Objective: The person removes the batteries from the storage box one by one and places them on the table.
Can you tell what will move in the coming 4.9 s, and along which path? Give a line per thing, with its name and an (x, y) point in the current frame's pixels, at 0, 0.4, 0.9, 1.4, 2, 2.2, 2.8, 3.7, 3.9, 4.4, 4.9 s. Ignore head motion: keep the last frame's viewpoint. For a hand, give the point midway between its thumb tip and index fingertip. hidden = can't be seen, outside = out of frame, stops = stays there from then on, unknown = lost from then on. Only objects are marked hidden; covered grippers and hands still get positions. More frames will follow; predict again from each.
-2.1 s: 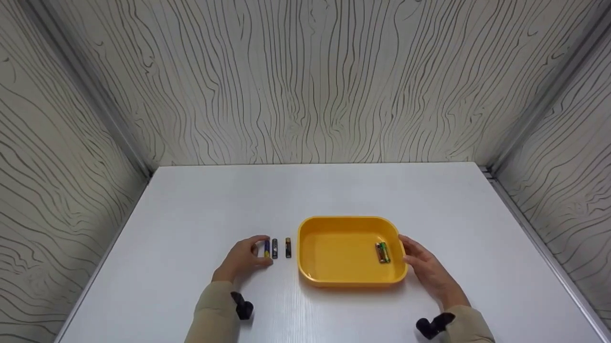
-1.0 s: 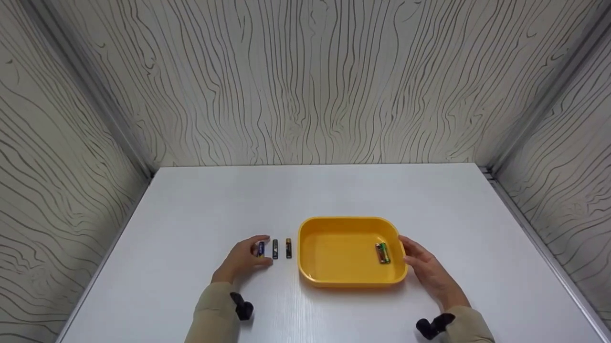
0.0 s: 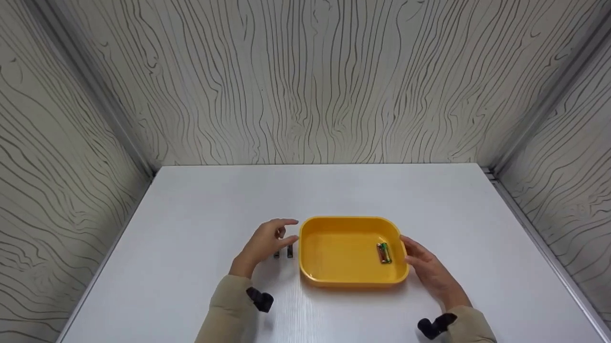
dark red battery: (381, 253) (381, 253) (381, 253) (381, 253) (381, 253) (381, 253) (383, 249) (362, 240) (355, 241) (325, 238) (298, 232)
left hand: (306, 239) (336, 241) (367, 253) (382, 258) (386, 262) (388, 263) (391, 259) (371, 251) (363, 250) (334, 246) (308, 241)

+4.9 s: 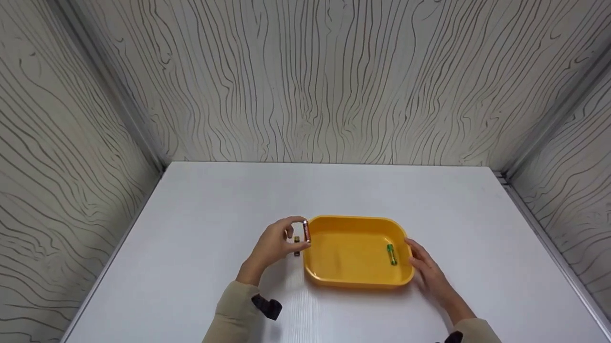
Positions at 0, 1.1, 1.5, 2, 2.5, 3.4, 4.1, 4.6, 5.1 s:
dark red battery: (306, 232) (266, 245) stops
left hand: (316, 241) (275, 256) (272, 257) (272, 257) (272, 257) (281, 240) (333, 237) (362, 241) (384, 250)

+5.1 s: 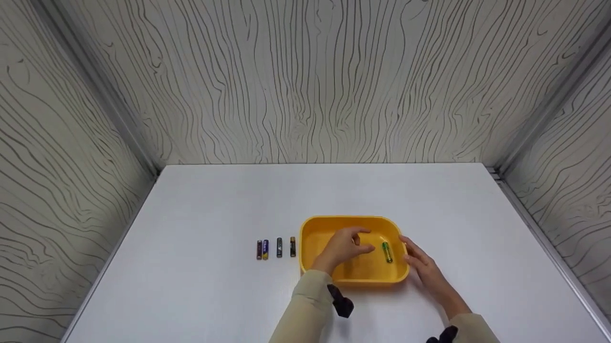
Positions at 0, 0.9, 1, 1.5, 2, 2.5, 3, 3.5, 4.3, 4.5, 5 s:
green battery: (387, 252) (387, 252) (387, 252) (388, 252) (390, 252) (388, 253) (392, 246) (369, 240) (314, 235) (303, 235) (284, 237)
left hand: (379, 249) (391, 261) (391, 261) (395, 262) (398, 262) (395, 264) (401, 257) (379, 252) (323, 244) (313, 245) (293, 248)

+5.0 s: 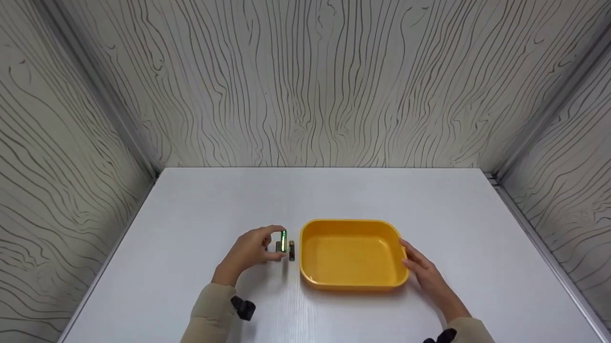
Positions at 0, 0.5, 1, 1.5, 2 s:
green battery: (284, 241) (260, 250) (249, 254) stops
left hand: (293, 252) (269, 261) (259, 265) stops

